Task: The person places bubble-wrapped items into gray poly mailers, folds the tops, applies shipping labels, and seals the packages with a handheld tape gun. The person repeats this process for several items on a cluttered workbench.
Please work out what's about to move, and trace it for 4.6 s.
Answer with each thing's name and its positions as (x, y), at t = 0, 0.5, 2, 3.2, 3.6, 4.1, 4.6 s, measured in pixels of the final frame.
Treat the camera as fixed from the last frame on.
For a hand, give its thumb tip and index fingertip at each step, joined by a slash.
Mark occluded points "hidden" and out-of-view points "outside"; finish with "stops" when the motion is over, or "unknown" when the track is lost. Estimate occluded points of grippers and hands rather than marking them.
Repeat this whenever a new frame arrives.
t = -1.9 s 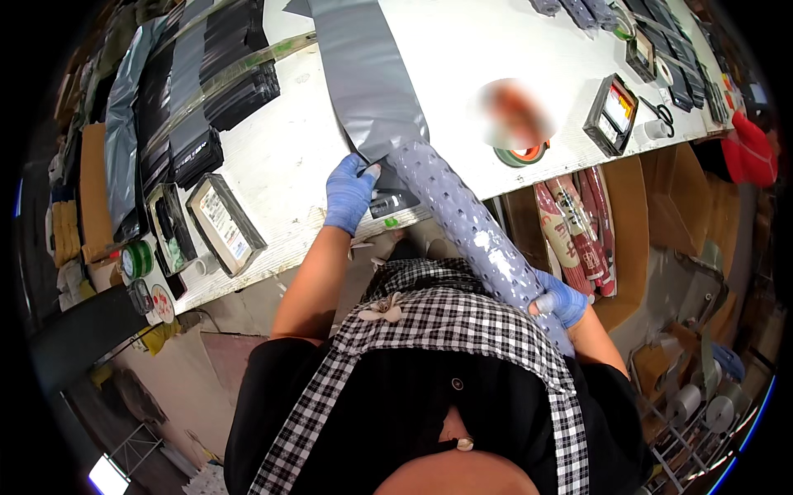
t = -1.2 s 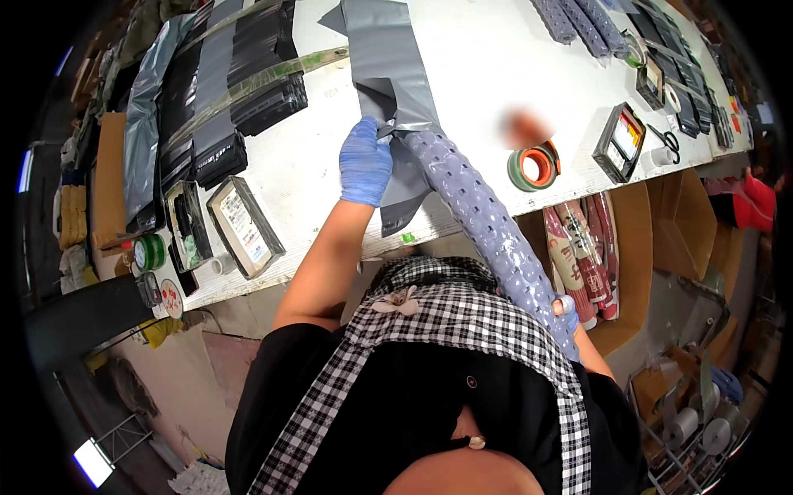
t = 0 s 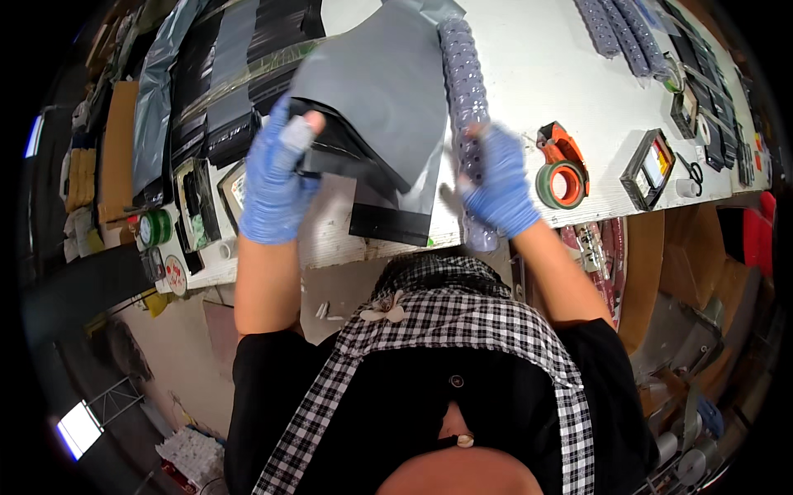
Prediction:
bubble-wrapped purple dotted roll: (470, 124) (470, 124) (470, 124) (470, 124) (470, 124) (481, 125) (496, 210)
gray poly mailer: (378, 93) (353, 205) (372, 139) (728, 268) hidden hidden hidden
gray poly mailer: (396, 198) (396, 198) (396, 198) (396, 198) (396, 198) (396, 198) (421, 84)
left hand: (303, 118)/(310, 87) (260, 225)/(312, 184) (322, 181)/(363, 165) (445, 197)/(446, 171) (410, 198)/(404, 163) (430, 149)/(425, 116) (423, 164)/(424, 141)
right hand: (463, 169)/(461, 126) (428, 193)/(414, 172) (418, 151)/(413, 148) (710, 262)/(725, 263) (613, 260)/(616, 254) (465, 174)/(499, 135) (527, 292)/(522, 266)

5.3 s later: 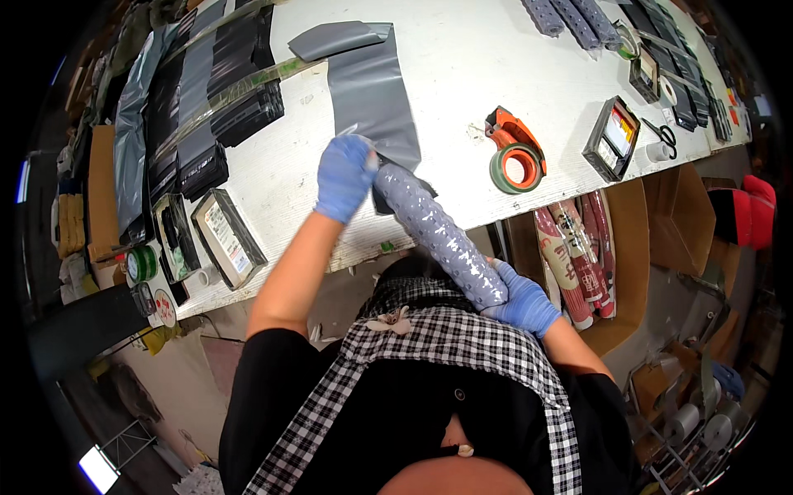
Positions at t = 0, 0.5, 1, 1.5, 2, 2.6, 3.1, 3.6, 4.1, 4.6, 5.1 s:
bubble-wrapped purple dotted roll: (440, 235) (392, 197) (402, 209) (411, 220) (337, 136) (396, 185) hidden hidden hidden hidden hidden
gray poly mailer: (369, 105) (333, 77) (384, 143) (382, 108) outside (385, 71) (378, 72) (376, 78) (376, 82) (361, 91) (389, 136)
small white insert card: hidden hidden hidden (605, 153) (590, 154) (626, 148) (416, 194) hidden hidden hidden hidden
left hand: (373, 156)/(371, 141) (353, 162)/(349, 160) (400, 270)/(396, 260) (409, 200)/(395, 189) (327, 105)/(333, 100) (380, 191)/(355, 148) (395, 172)/(389, 152) (390, 177)/(385, 159) (369, 203)/(363, 206) (366, 217)/(366, 209) (351, 173)/(359, 188)
right hand: (480, 311)/(483, 258) (395, 179)/(430, 139) (458, 275)/(463, 275) (609, 161)/(612, 161) (595, 164)/(597, 164) (617, 139)/(619, 142) (435, 195)/(430, 184) (407, 201)/(412, 160) (378, 193)/(378, 191) (400, 206)/(411, 183) (458, 244)/(447, 220)

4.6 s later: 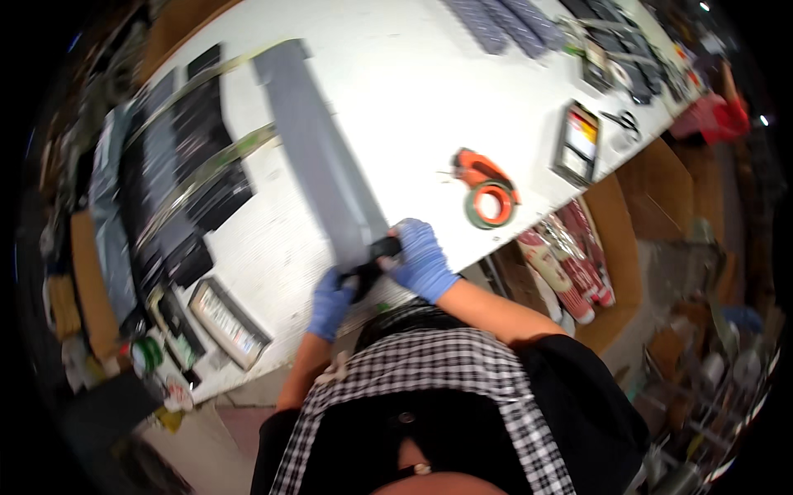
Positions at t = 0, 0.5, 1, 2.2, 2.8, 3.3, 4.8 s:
gray poly mailer: (322, 161) (358, 203) (390, 203) (392, 215) (394, 219) (385, 204) (374, 225)
left hand: (353, 279)/(351, 270) (330, 244)/(340, 256) (285, 111)/(290, 117) (424, 326)/(421, 319) (417, 334)/(414, 330) (392, 258)/(393, 251) (385, 276)/(363, 249)
right hand: (383, 264)/(389, 241) (445, 287)/(430, 267) (478, 316)/(471, 305) (461, 324)/(459, 314) (502, 313)/(502, 307) (441, 241)/(432, 236) (410, 281)/(420, 227)

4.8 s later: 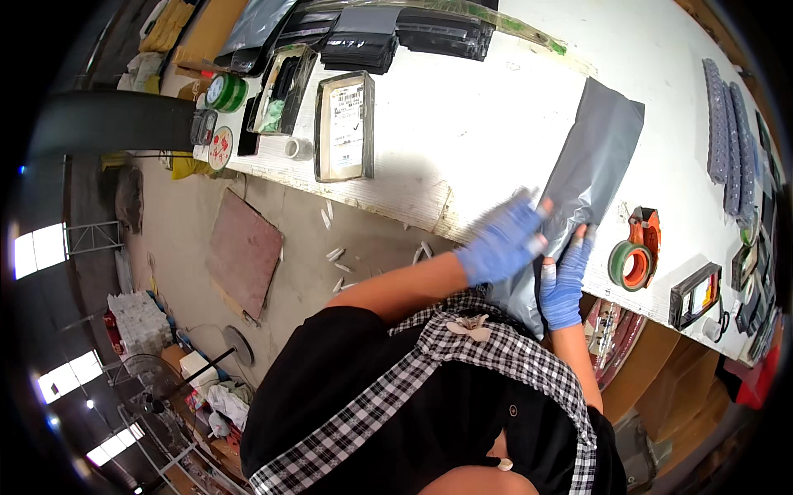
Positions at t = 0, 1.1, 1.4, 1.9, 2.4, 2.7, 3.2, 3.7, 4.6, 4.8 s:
gray poly mailer: (576, 192) (570, 186) (570, 186) (570, 186) (570, 186) (570, 186) (570, 186) (565, 192) (545, 199) (545, 199)
orange tape gun: (636, 250) (636, 250) (636, 250) (636, 250) (636, 250) (636, 250) (636, 250) (636, 250) (589, 300) (554, 310)
white shipping label: (346, 126) (475, 188) (542, 218) (561, 234) (515, 247) (517, 233) (634, 114) (587, 90) (585, 159) (585, 159)
left hand: (530, 232)/(537, 195) (441, 232)/(445, 217) (486, 254)/(488, 236) (500, 263)/(500, 257) (506, 269)/(507, 263) (510, 267)/(509, 265) (396, 250)/(392, 242) (513, 310)/(499, 280) (526, 249)/(533, 267) (539, 265)/(535, 275)
right hand: (542, 257)/(587, 228) (504, 240)/(501, 210) (540, 224)/(539, 207) (553, 236)/(561, 209) (517, 278)/(521, 259) (526, 268)/(523, 259) (599, 138)/(605, 132) (538, 108)/(567, 81) (575, 315)/(608, 292) (548, 312)/(576, 303)

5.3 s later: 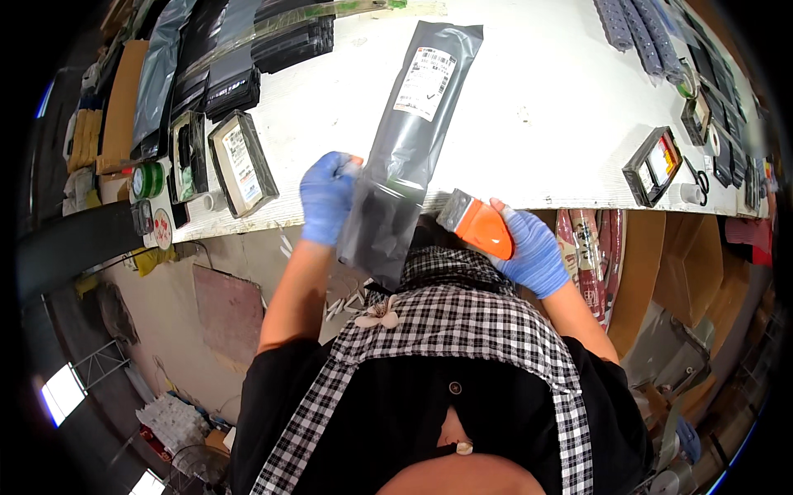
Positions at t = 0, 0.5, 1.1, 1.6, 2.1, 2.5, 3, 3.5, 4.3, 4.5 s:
gray poly mailer: (406, 148) (417, 147) (389, 150) (379, 155) (360, 137) (356, 129) (397, 41) hidden hidden hidden
orange tape gun: (477, 224) (469, 220) (379, 224) (456, 247) (478, 214) (523, 135) stops
white shipping label: (424, 83) (424, 83) hidden hidden (388, 69) (375, 53) hidden hidden hidden hidden
bubble-wrapped purple dotted roll: (612, 22) (612, 22) (612, 22) (612, 22) (612, 22) (612, 22) (612, 22) (612, 22) (592, 31) (587, 31)
gray poly mailer: hidden hidden hidden hidden hidden hidden (251, 4) (251, 4) (248, 29) (249, 19)
left hand: (357, 163)/(355, 166) (415, 217)/(399, 191) (392, 251)/(347, 219) (361, 234)/(361, 222) (348, 188)/(362, 203) (345, 176)/(365, 188) (400, 146)/(400, 125) (442, 96)/(445, 65) (233, 99)/(231, 86) (231, 98)/(229, 90)
right hand: (490, 247)/(489, 200) (487, 253)/(478, 204) (404, 245)/(382, 197) (479, 274)/(456, 244) (495, 218)/(479, 189) (402, 174)/(402, 107) (390, 211)/(392, 161) outside (581, 77)/(601, 72) (572, 61)/(597, 54)

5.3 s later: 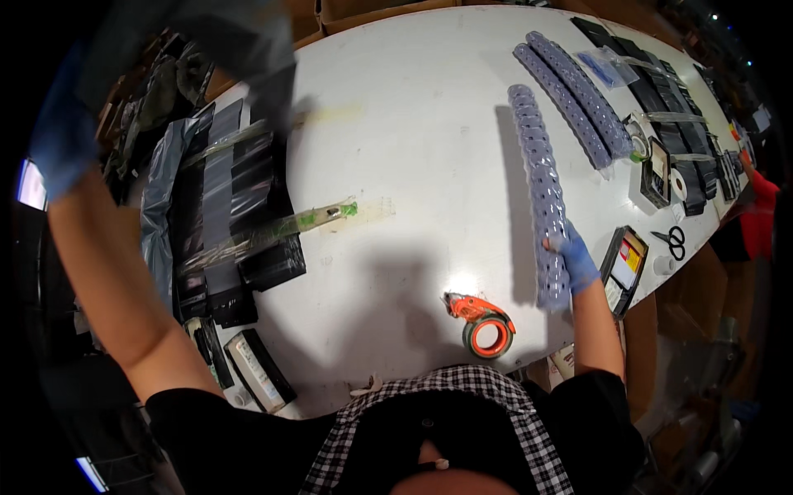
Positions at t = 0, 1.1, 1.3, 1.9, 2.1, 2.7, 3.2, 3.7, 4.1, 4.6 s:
bubble-wrapped purple dotted roll: (543, 192) (439, 348) (448, 351) (410, 335) (410, 336) (446, 389) (363, 338) (393, 363) (394, 362) (410, 372)
gray poly mailer: hidden (373, 200) (374, 198) (336, 184) (335, 185) (405, 276) (356, 217) (345, 262) (344, 265) (359, 273)
small white insert card: hidden hidden hidden hidden hidden hidden (599, 284) (594, 283) (601, 281) (446, 382)
right hand: (548, 242)/(542, 219) (483, 416)/(486, 391) (483, 413)/(493, 387) (413, 359)/(438, 318) (388, 288)/(410, 265) (459, 390)/(460, 379) (604, 292)/(607, 287) (599, 289)/(604, 285) (605, 287)/(608, 287) (459, 377)/(457, 375)

